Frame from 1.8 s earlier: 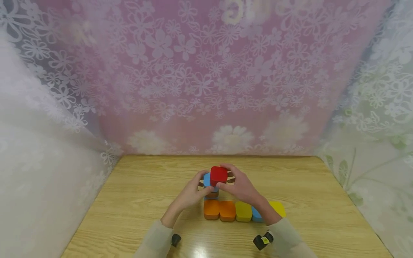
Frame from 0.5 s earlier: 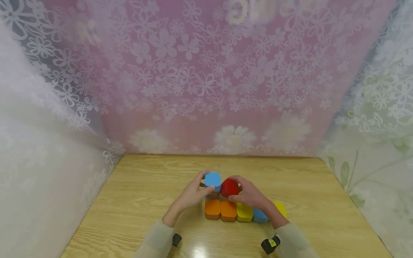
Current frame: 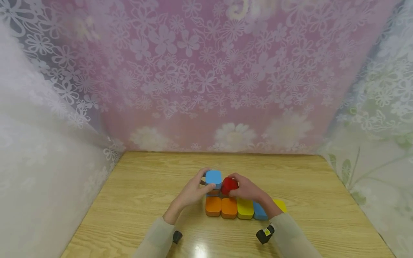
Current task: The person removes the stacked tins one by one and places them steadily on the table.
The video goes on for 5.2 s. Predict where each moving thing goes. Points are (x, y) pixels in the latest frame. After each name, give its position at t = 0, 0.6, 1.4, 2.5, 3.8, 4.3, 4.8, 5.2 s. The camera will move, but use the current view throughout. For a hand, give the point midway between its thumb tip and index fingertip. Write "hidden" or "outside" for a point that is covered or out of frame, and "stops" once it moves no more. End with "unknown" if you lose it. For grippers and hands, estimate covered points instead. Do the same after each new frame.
blue square tin: (214, 178) (214, 178) (214, 178) (214, 178) (213, 177) (219, 178) (231, 182) (239, 183)
right hand: (231, 186) (230, 188) (230, 187) (230, 186) (217, 179) (223, 180) (235, 179) (243, 182)

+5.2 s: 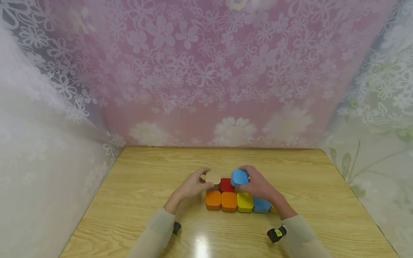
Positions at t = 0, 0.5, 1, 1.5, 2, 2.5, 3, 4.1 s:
blue square tin: (239, 178) (243, 181) (242, 183) (242, 183) (241, 183) (241, 183) (241, 184) (240, 186)

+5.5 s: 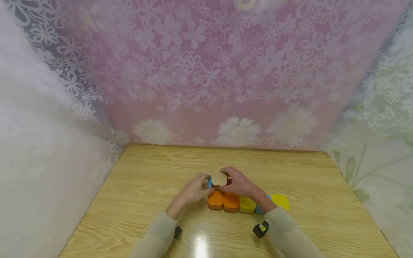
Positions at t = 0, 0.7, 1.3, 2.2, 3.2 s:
tan-brown square tin: (219, 180) (246, 179) (262, 182) (259, 182) (258, 185)
right hand: (224, 179) (250, 178) (267, 181) (264, 181) (263, 181)

